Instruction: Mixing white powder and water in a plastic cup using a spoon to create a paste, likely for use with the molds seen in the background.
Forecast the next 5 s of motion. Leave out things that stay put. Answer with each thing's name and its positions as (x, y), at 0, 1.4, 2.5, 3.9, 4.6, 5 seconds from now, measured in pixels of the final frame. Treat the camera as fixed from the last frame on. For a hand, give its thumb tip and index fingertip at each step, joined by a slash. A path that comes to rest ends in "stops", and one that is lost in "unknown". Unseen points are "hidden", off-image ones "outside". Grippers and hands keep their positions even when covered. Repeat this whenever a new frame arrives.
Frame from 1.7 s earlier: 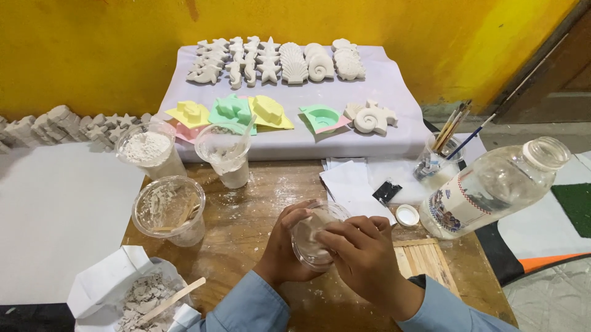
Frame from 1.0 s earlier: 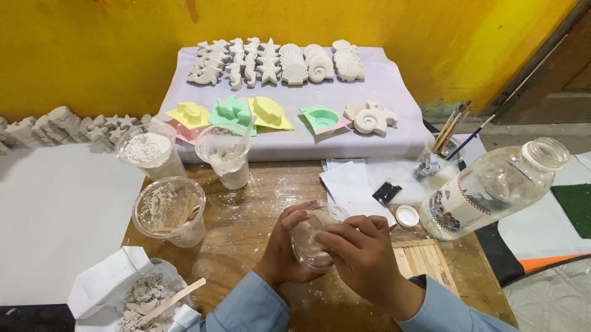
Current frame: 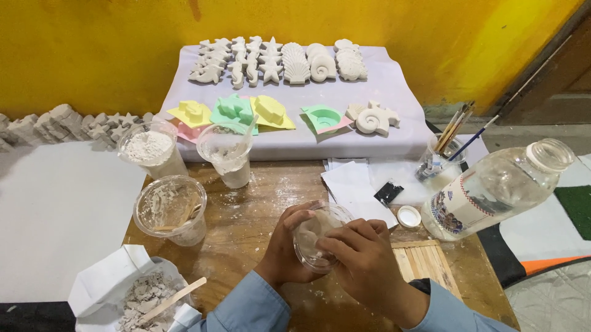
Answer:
clear plastic spoon coated in paste: hidden hidden hidden (325, 231) (327, 231) (325, 245)
right hand: (327, 244)/(321, 244) (335, 237)/(317, 246) (327, 245)/(319, 250) (331, 239)/(323, 241) (337, 238)/(325, 236) (333, 239)/(325, 242)

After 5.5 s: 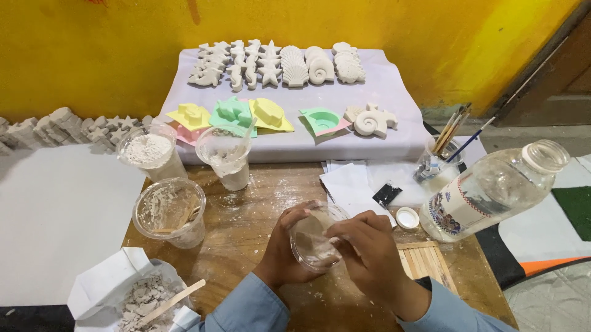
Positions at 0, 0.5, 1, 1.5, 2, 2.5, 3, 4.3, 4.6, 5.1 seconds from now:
clear plastic cup of paste: (318, 238) (305, 228) (298, 211) (302, 230) (298, 224) (290, 212) (271, 200) (270, 200) (272, 203) (297, 217)
clear plastic spoon coated in paste: (330, 243) (339, 202) (322, 207) (321, 231) (316, 227) (306, 219) (289, 199) (281, 212) (282, 215) (315, 226)
clear plastic spoon dusted with powder: (246, 138) (246, 138) (246, 138) (246, 138) (238, 147) (249, 137) (267, 118) (263, 126) (240, 152) (240, 152)
left hand: (336, 264)/(306, 211) (313, 236)/(289, 187) (319, 233)/(277, 195) (328, 250)/(277, 213) (326, 239)/(276, 213) (318, 225)/(254, 202) (299, 210)/(230, 194) (299, 209)/(229, 194) (302, 213)/(244, 197) (324, 234)/(275, 208)
right hand: (338, 239)/(331, 238) (403, 194)/(382, 194) (364, 200)/(356, 170) (249, 124)/(248, 114) (239, 129)/(236, 137) (268, 105)/(262, 118) (302, 89)/(292, 101) (293, 97)/(287, 112) (267, 127)/(267, 100) (319, 241)/(318, 219)

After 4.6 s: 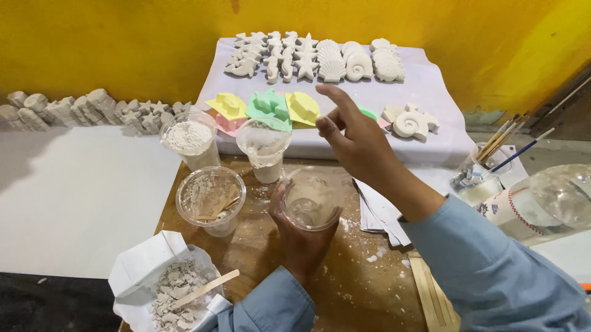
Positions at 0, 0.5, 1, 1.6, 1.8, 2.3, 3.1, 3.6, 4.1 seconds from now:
clear plastic cup of paste: (311, 199) (338, 216) (359, 226) (363, 233) stops
clear plastic spoon coated in paste: (321, 212) (355, 226) (371, 228) (383, 250) (370, 245) (367, 247) (375, 251) (368, 240) (366, 239)
left hand: (340, 212)/(284, 191) (363, 235)/(318, 205) (375, 253)/(344, 210) (375, 261)/(351, 216) (378, 261)/(356, 221) stops
right hand: (318, 122)/(318, 94) (359, 242)/(359, 220) (381, 241)/(378, 240) (397, 259)/(392, 254) (381, 247)/(375, 246) (376, 248)/(375, 251) (388, 253)/(383, 252) (375, 243)/(372, 245) (372, 248)/(371, 245)

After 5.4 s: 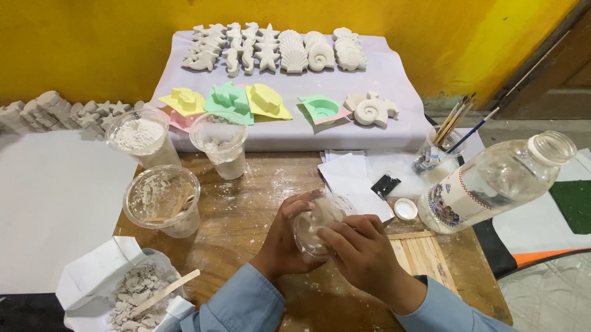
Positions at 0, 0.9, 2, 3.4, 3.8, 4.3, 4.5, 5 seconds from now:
clear plastic spoon coated in paste: (319, 231) (317, 241) (333, 244) (321, 233) (323, 236) (319, 233) (326, 227) (340, 238)
right hand: (324, 237)/(322, 233) (324, 242)/(320, 246) (344, 245)/(340, 241) (335, 232)/(326, 237) (332, 245)/(332, 243) (335, 234)/(327, 243) (334, 233)/(328, 236) (355, 241)/(348, 238)

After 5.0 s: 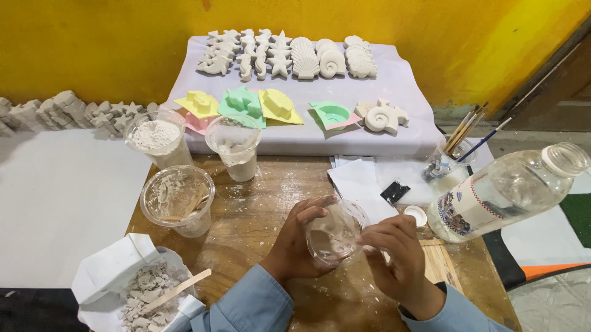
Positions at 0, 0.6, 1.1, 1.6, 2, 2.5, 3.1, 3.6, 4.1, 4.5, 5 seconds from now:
clear plastic spoon coated in paste: (352, 243) (338, 227) (348, 254) (333, 229) (332, 237) (333, 236) (337, 226) (332, 236) (330, 237) (331, 237) (338, 225)
right hand: (367, 246)/(359, 243) (341, 234)/(338, 237) (357, 257)/(352, 258) (349, 232)/(335, 237) (348, 236)/(338, 243) (350, 235)/(337, 241) (348, 233)/(340, 241) (344, 240)/(338, 245) (347, 238)/(336, 245) (347, 238)/(335, 247) (349, 231)/(341, 235)

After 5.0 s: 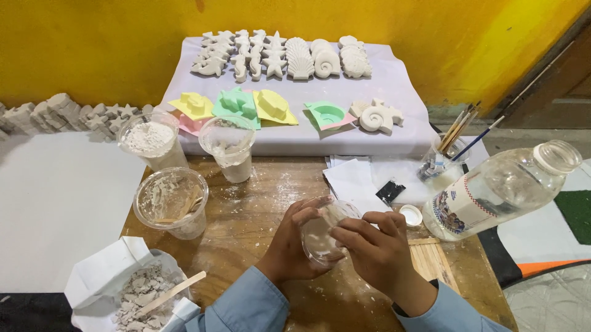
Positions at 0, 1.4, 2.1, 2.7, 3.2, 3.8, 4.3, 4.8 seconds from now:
clear plastic spoon coated in paste: (332, 224) (330, 234) (346, 248) (325, 237) (342, 232) (343, 244) (327, 234) (324, 231)
right hand: (343, 231)/(335, 234) (342, 238)/(333, 239) (362, 246)/(351, 249) (345, 230)/(331, 245) (355, 233)/(344, 243) (351, 240)/(344, 239) (341, 235)/(332, 238) (336, 242)/(334, 231)

